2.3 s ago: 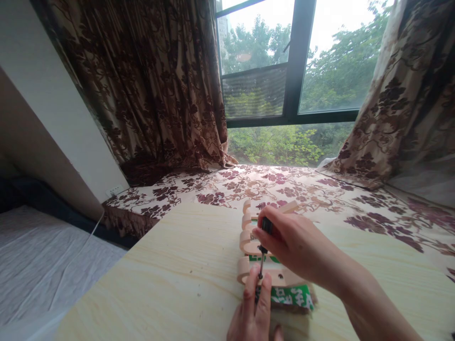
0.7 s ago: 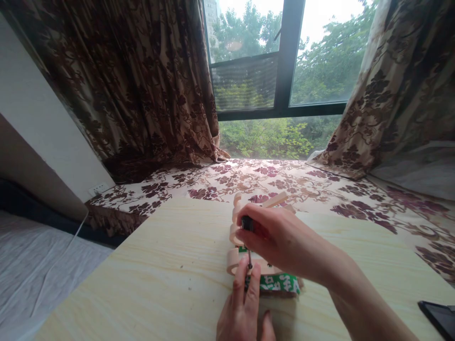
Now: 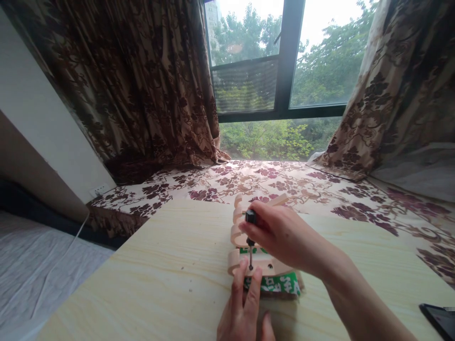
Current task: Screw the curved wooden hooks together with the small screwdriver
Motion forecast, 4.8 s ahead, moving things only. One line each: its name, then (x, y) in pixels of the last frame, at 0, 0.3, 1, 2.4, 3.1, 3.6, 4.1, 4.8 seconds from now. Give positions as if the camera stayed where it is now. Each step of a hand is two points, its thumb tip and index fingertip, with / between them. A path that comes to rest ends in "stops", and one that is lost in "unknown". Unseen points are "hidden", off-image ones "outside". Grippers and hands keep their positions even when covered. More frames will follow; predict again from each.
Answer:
curved wooden hooks on a green base: (264, 256) (264, 256) (264, 254) (261, 248) stops
right hand: (244, 226)/(260, 231) (245, 231)/(254, 235) (245, 227)/(253, 232) (243, 228)/(251, 237) (244, 227)/(250, 232) (243, 229)/(250, 231) (242, 231)/(251, 234) (245, 231)/(251, 236)

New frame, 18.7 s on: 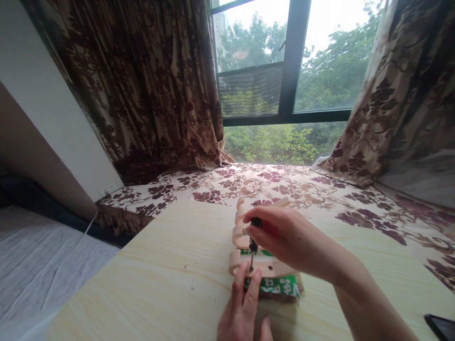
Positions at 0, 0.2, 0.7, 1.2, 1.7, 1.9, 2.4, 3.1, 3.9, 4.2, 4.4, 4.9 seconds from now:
small black-handled screwdriver: (254, 242) (253, 242) (253, 243) (253, 242) (253, 243) (255, 240) (255, 238) (254, 240) (262, 239) (265, 238) (267, 225) (267, 226)
curved wooden hooks on a green base: (264, 257) (264, 257) (264, 256) (264, 256) (264, 257) (264, 257) (264, 257) (264, 256) (269, 252) (270, 250) (270, 238) (268, 239)
left hand: (251, 318)/(258, 272) (251, 320)/(257, 272) (251, 319)/(257, 272) (250, 319)/(257, 272) (251, 319)/(258, 272) (251, 319)/(257, 272) (251, 318)/(257, 273) (248, 315)/(256, 273) (253, 280)/(253, 265) (259, 272)/(265, 255) (264, 260)/(262, 235) (263, 258)/(259, 245)
right hand: (251, 230)/(250, 236) (250, 230)/(252, 238) (250, 227)/(255, 240) (249, 226)/(258, 240) (248, 229)/(255, 240) (251, 223)/(261, 235) (249, 222)/(257, 232) (248, 224)/(250, 235) (254, 221)/(250, 228) (262, 225)/(258, 230) (264, 215)/(260, 218) (262, 211)/(265, 217)

